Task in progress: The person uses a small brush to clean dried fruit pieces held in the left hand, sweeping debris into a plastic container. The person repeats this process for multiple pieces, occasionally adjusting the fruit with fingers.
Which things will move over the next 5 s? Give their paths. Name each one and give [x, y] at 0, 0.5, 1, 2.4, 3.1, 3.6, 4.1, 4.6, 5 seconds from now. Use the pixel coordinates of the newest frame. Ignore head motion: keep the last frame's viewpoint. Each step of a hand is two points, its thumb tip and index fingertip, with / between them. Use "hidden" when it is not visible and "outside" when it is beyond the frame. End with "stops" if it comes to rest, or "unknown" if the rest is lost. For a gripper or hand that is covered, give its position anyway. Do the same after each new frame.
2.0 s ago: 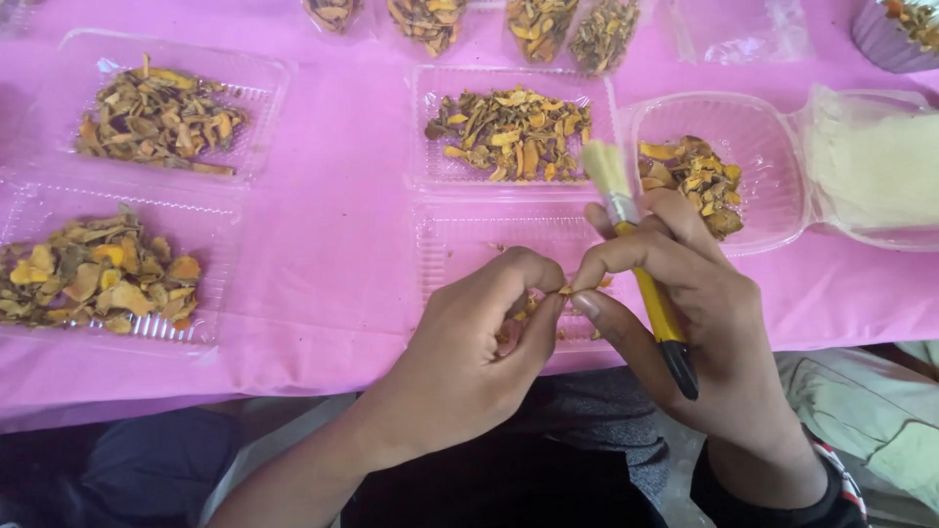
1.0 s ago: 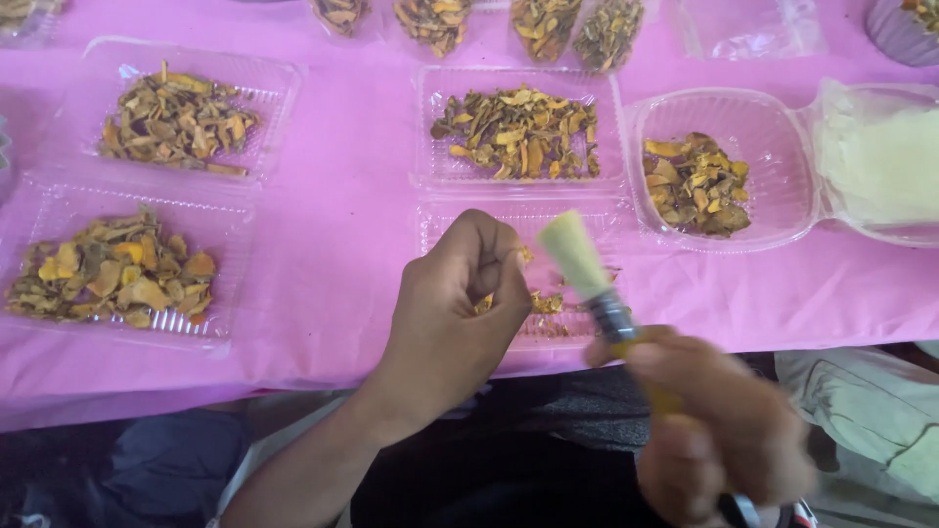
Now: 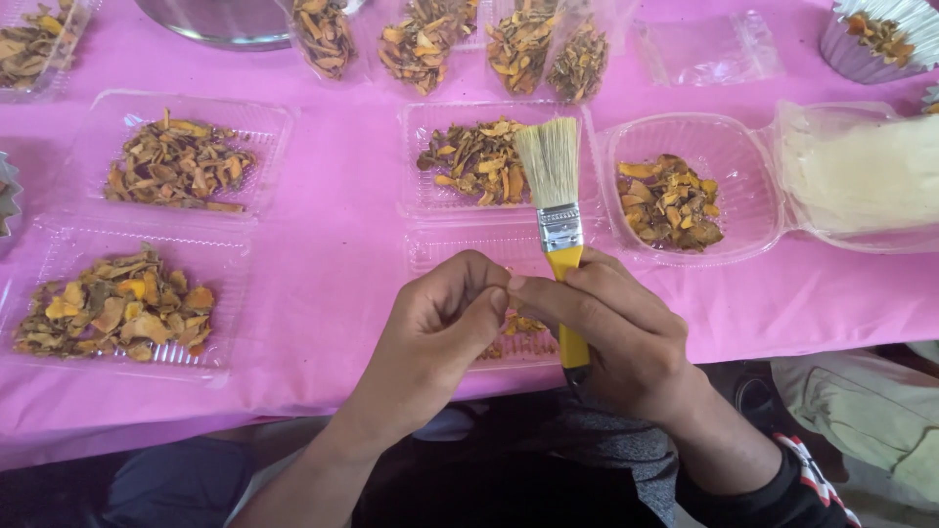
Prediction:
yellow-handled paintbrush: [565, 260] [571, 258] [594, 394] [559, 259] [513, 277] [771, 120] [766, 138] [590, 256] [615, 237]
small dried fruit piece: [508, 290] [528, 286] [499, 285] hidden hidden hidden hidden hidden hidden
left hand: [505, 294]/[503, 314] [525, 305]/[523, 318] [498, 321]/[482, 316] [461, 310]/[442, 325] [460, 316]/[445, 323] [595, 196]/[580, 226] [562, 190]/[577, 168] [421, 273]/[425, 259] [416, 294]/[420, 268]
right hand: [547, 297]/[522, 284] [538, 289]/[535, 281] [615, 435]/[589, 379] [541, 304]/[516, 292] [494, 316]/[512, 334] [698, 142]/[713, 154] [709, 161]/[706, 160] [608, 310]/[539, 277] [581, 300]/[560, 278]

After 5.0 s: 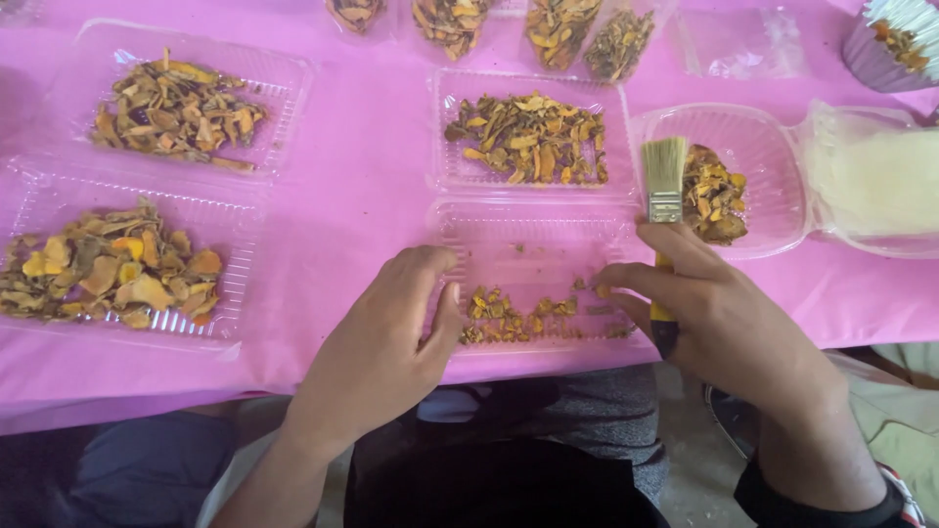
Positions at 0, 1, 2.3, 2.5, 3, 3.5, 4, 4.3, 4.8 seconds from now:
yellow-handled paintbrush: [663, 245] [655, 251] [641, 392] [672, 382] [643, 379] [621, 262] [632, 265] [647, 279] [645, 393]
small dried fruit piece: [602, 290] [580, 281] [529, 264] [533, 266] [537, 270] [564, 304] [576, 289] [546, 277] [540, 276]
left hand: [459, 294]/[460, 266] [572, 301]/[571, 317] [535, 287]/[534, 299] [523, 296]/[521, 303] [540, 292]/[518, 309] [554, 317]/[543, 338] [568, 306]/[568, 319] [544, 294]/[535, 314] [545, 295]/[530, 319]
right hand: [620, 307]/[600, 283] [592, 283]/[599, 273] [686, 471]/[623, 379] [729, 448]/[661, 352] [698, 436]/[619, 366] [584, 310]/[577, 290] [595, 299]/[587, 288] [630, 301]/[613, 266] [643, 401]/[624, 362]

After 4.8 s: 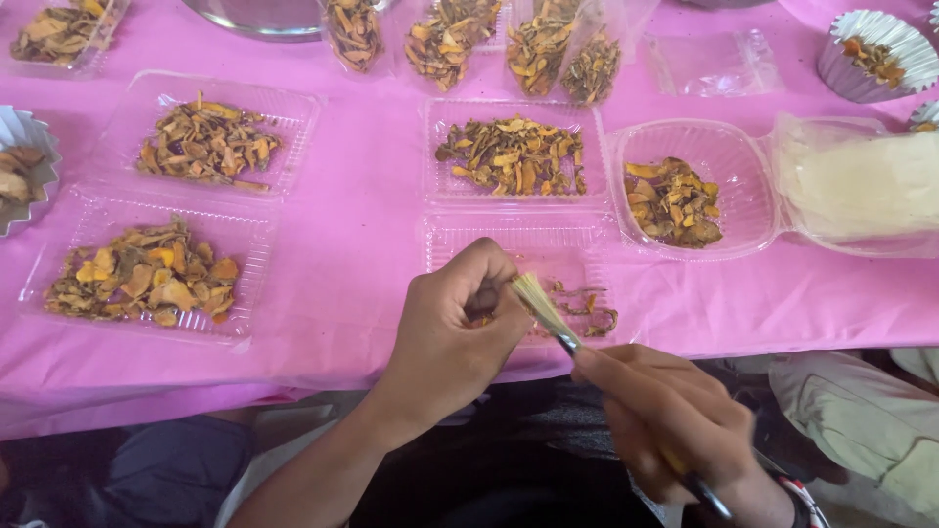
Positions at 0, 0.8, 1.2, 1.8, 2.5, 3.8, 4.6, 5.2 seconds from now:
yellow-handled paintbrush: [609, 384] [582, 289] [761, 175] [618, 252] [646, 261] [616, 357] [574, 272] [578, 269]
small dried fruit piece: [516, 280] [533, 304] hidden hidden hidden hidden hidden hidden
small dried fruit piece: hidden hidden hidden hidden [573, 293] [515, 265] [532, 299] [538, 281]
left hand: [523, 298]/[507, 319] [529, 324]/[519, 337] [452, 280]/[451, 285] [459, 284]/[461, 291] [468, 282]/[471, 280] [527, 301]/[508, 296] [532, 298]/[523, 317] [533, 313]/[522, 315]
right hand: [608, 392]/[589, 355] [539, 321]/[542, 298] [730, 175]/[714, 177] [575, 316]/[559, 302] [578, 293]/[581, 289] [630, 373]/[596, 336] [551, 306]/[545, 295] [558, 281]/[549, 279]

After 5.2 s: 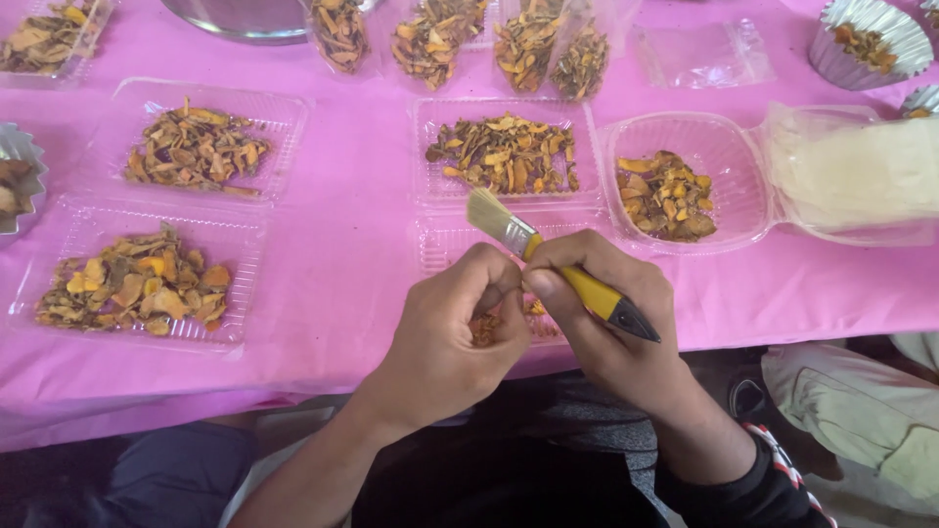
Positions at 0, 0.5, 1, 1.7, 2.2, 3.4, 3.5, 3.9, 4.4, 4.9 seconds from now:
yellow-handled paintbrush: [560, 264] [594, 353] [638, 471] [596, 387] [598, 246] [507, 261] [511, 255] [504, 256] [513, 251] [605, 243]
small dried fruit piece: [522, 277] [494, 263] [502, 267] [490, 268] [506, 271] hidden hidden hidden hidden hidden
left hand: [520, 310]/[508, 312] [488, 285]/[478, 291] [486, 294]/[484, 294] [485, 291]/[480, 295] [499, 298]/[489, 302] [441, 271]/[438, 283] [442, 273]/[438, 288] [442, 274]/[437, 288] [442, 275]/[437, 288] [520, 299]/[521, 302]

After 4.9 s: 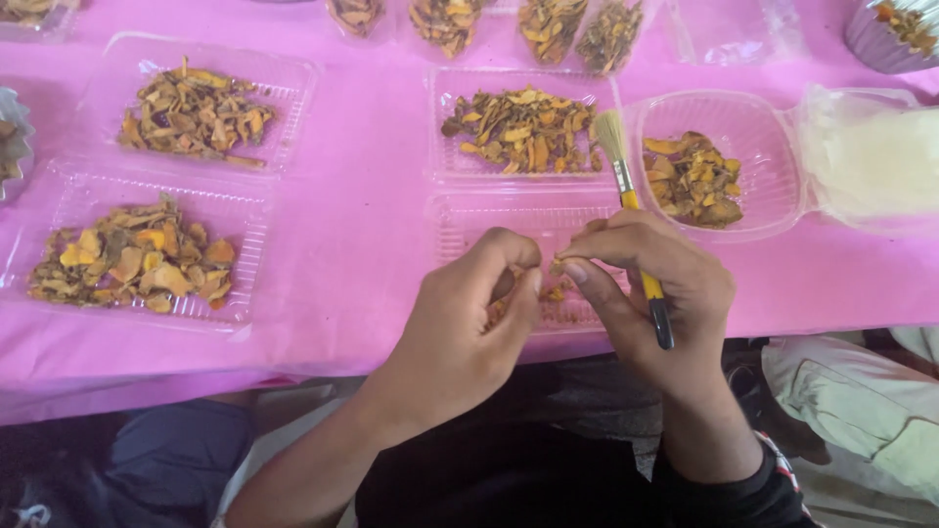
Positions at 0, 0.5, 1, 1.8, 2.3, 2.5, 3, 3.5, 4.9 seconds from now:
yellow-handled paintbrush: [635, 224] [661, 257] [636, 359] [609, 352] [590, 256] [589, 266] [585, 269] [696, 330] [775, 158]
small dried fruit piece: [558, 264] [532, 262] [519, 255] [503, 254] [534, 285] [539, 291] [547, 285] [512, 270] [700, 173]
left hand: [541, 281]/[540, 285] [523, 279]/[509, 291] [509, 284]/[502, 284] [507, 288]/[499, 285] [528, 291]/[513, 309] [529, 296]/[530, 312] [537, 299]/[530, 315] [504, 288]/[487, 301] [458, 261]/[455, 264]
right hand: [560, 266]/[562, 262] [658, 292]/[619, 226] [693, 420]/[632, 330] [671, 407]/[601, 335] [556, 300]/[554, 280] [558, 304]/[554, 286] [554, 296]/[551, 281] [701, 363]/[685, 280] [705, 184]/[709, 175]

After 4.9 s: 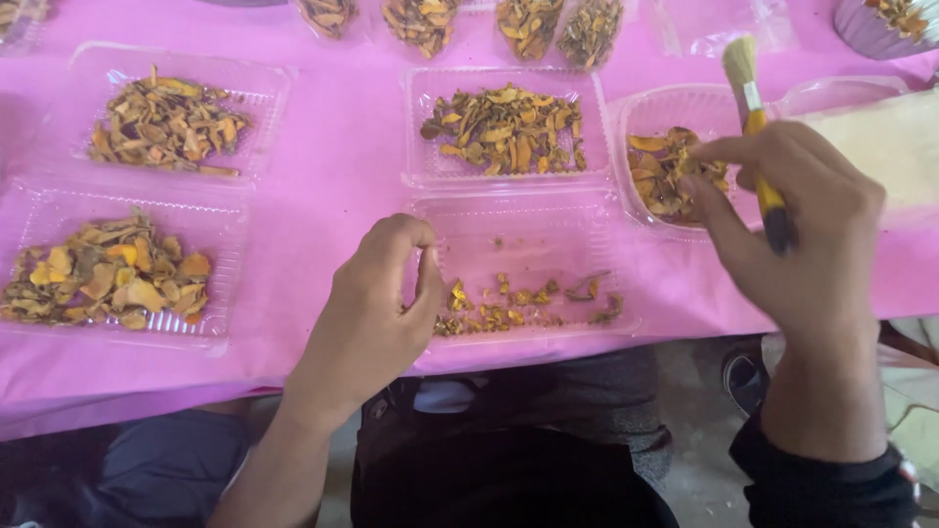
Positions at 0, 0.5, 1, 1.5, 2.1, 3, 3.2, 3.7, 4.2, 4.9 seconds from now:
yellow-handled paintbrush: [760, 144] [573, 224] [472, 249] [463, 252] [592, 229] [661, 351] [652, 363] [613, 377] [570, 266] [576, 275]
small dried fruit piece: hidden hidden hidden hidden [544, 267] [526, 241] [520, 252] [511, 256] [522, 292] [532, 294]
left hand: [439, 257]/[437, 260] [433, 260]/[432, 256] [426, 261]/[429, 273] [425, 260]/[427, 271] [539, 293]/[545, 288] [518, 262]/[506, 275] [521, 272]/[505, 285] [533, 287]/[505, 286] [526, 302]/[515, 316] [523, 306]/[520, 315]
right hand: [690, 172]/[694, 162] [558, 278]/[528, 260] [520, 311]/[452, 305] [462, 299]/[460, 306] [548, 277]/[552, 259] [690, 338]/[628, 348] [676, 384]/[635, 341] [639, 384]/[600, 349] [537, 302]/[538, 286] [550, 301]/[555, 273]

